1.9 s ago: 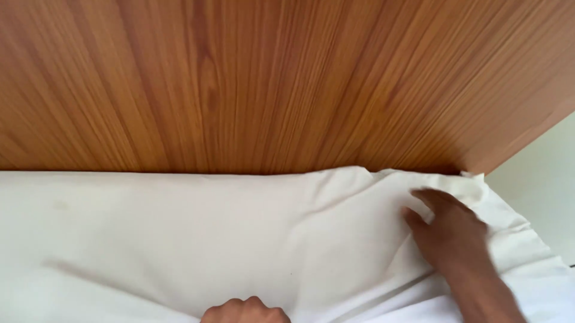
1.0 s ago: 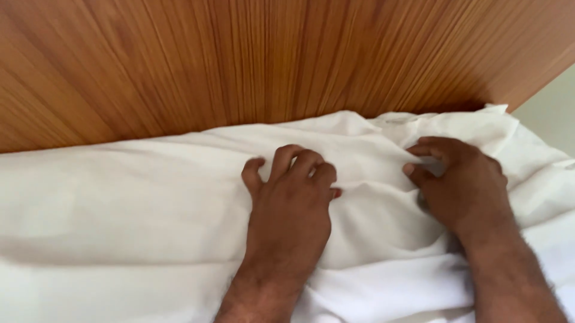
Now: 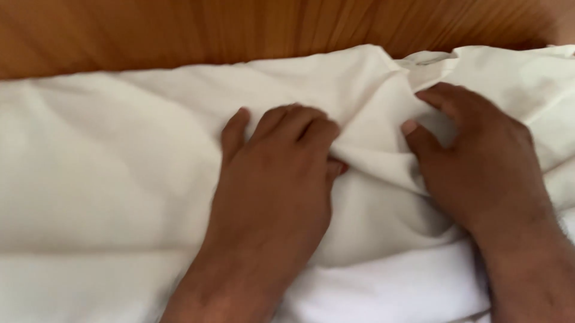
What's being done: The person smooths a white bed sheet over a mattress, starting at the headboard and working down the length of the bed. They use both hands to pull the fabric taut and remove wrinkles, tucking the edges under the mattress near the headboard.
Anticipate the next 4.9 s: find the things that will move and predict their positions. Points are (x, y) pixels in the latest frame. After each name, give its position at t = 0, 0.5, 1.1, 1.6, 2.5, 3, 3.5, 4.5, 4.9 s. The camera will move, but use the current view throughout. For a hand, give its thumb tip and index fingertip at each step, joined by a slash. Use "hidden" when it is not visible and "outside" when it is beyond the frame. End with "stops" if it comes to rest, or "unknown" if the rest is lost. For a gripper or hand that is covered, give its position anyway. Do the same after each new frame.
white bed sheet: (296, 193) (347, 191) (294, 168) (306, 189) (335, 189) (378, 150) (388, 146) (362, 141) (354, 149)
left hand: (333, 166)/(333, 140) (328, 159)/(321, 126) (349, 173)/(336, 140) (329, 144)/(337, 113) (421, 151)/(390, 103) (487, 200)/(433, 134) (436, 173)/(410, 144) (439, 172)/(436, 157) (315, 157)/(319, 127)
right hand: (410, 127)/(426, 93) (389, 108)/(399, 83) (419, 120)/(420, 87) (427, 107)/(412, 72) (467, 116)/(455, 89) outside outside (551, 102)/(556, 80) (567, 88)/(573, 66)

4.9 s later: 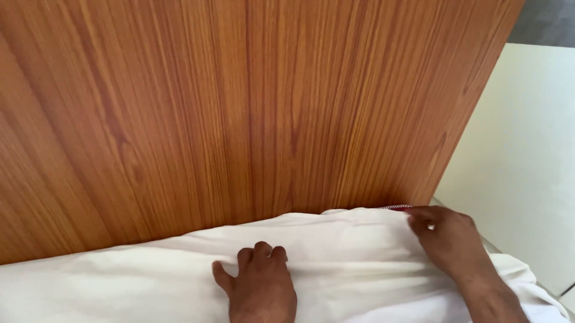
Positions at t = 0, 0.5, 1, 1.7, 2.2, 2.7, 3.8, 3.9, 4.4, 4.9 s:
white bed sheet: (301, 274) (290, 290) outside outside outside outside (226, 321) (226, 320) (228, 311) (231, 309)
left hand: (273, 282)/(276, 261) (276, 258)/(276, 255) (271, 271)/(251, 243) (284, 284)/(272, 272) (270, 277)/(270, 277) (264, 283)/(271, 279) (237, 284)/(233, 283) (245, 274)/(238, 273) (253, 279)/(245, 278) (251, 295)/(256, 297)
right hand: (408, 223)/(411, 210) (337, 260)/(328, 230) (336, 252)/(330, 229) (320, 245)/(322, 221) (315, 253)/(317, 232) (315, 251)/(317, 246) (353, 243)/(351, 242) (343, 244)/(348, 242) (321, 257)/(325, 235) (327, 250)/(329, 240)

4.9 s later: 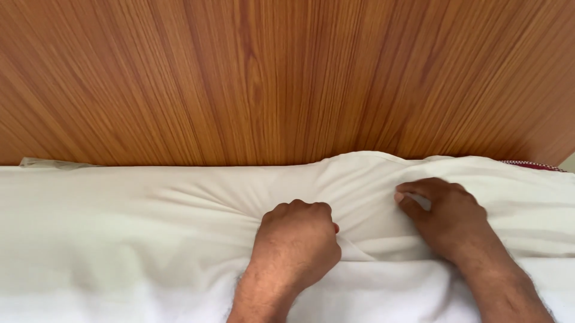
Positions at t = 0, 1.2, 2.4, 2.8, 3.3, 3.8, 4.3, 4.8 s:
white bed sheet: (292, 244) (280, 244) (276, 242) (277, 248) (277, 252) (281, 253) (237, 263) (196, 262)
left hand: (319, 235)/(323, 237) (340, 216)/(339, 222) (339, 233)/(340, 213) (246, 217)/(250, 211) (242, 208)/(248, 200) (247, 218)/(253, 214) (192, 230)/(191, 202) (193, 218)/(195, 210)
right hand: (399, 201)/(400, 193) (390, 207)/(386, 198) (400, 195)/(411, 169) (363, 225)/(361, 194) (360, 223)/(370, 195) (351, 227)/(349, 193) (364, 211)/(367, 199) (362, 186)/(368, 178)

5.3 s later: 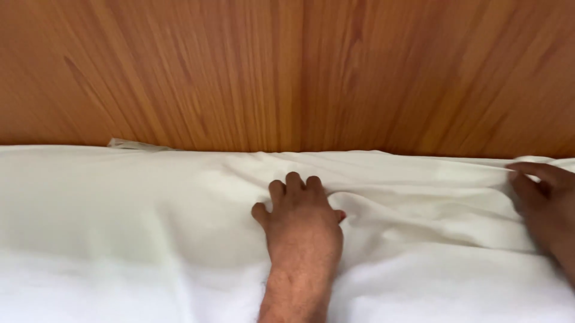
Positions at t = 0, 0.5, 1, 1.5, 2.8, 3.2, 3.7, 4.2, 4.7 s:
white bed sheet: (279, 238) (324, 228) (333, 232) (356, 224) (448, 231) (455, 232) (459, 232) (473, 229) (471, 234)
left hand: (333, 219)/(311, 201) (313, 198)/(316, 196) (327, 186)/(326, 196) (388, 224)/(358, 208) (477, 298)/(433, 273) (436, 284)/(418, 286) (430, 280)/(416, 286) (482, 297)/(460, 287) (460, 294)/(444, 288)
right hand: (508, 179)/(507, 171) (438, 207)/(444, 182) (406, 196)/(413, 209) (402, 241)/(397, 224) outside outside outside outside outside

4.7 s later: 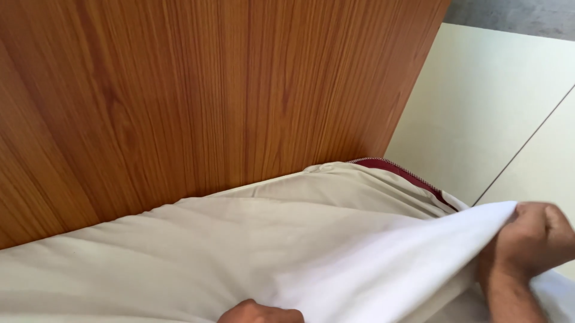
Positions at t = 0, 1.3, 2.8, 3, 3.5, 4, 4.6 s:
white bed sheet: (305, 260) (371, 293) (227, 287) (200, 295) (169, 305) (145, 311) (147, 300)
left hand: outside/(290, 322) outside (110, 311)/(97, 294) (106, 304)/(84, 295) (94, 302)/(98, 289) (101, 293)/outside (111, 291)/outside
right hand: (517, 215)/(508, 213) (514, 229)/(502, 230) (360, 212)/(363, 207) (302, 219)/(311, 202) (216, 252)/(235, 217) (188, 293)/(196, 293) (182, 294)/(201, 307)

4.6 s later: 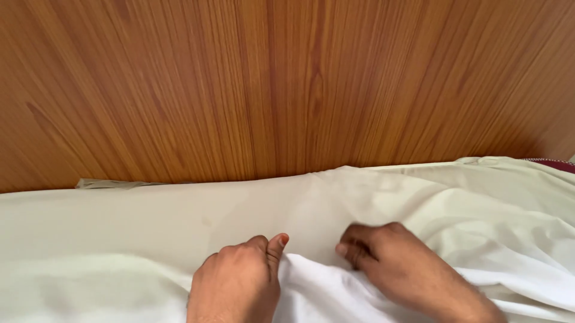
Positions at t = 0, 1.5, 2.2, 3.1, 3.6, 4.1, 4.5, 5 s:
white bed sheet: (305, 251) (278, 258) (288, 257) (286, 255) (290, 258) (240, 267) (195, 271) (178, 301)
left hand: (279, 237)/(261, 270) (228, 228)/(226, 233) (250, 260)/(253, 266) (250, 231)/(249, 229) (271, 256)/(264, 272) (172, 277)/(173, 252) (134, 308)/(108, 295) (133, 297)/(128, 302)
right hand: (338, 253)/(351, 269) (353, 237)/(350, 224) (363, 244)/(352, 225) (362, 216)/(365, 199) (355, 215)/(360, 185) (319, 243)/(315, 207) (327, 221)/(327, 189) (290, 223)/(303, 198)

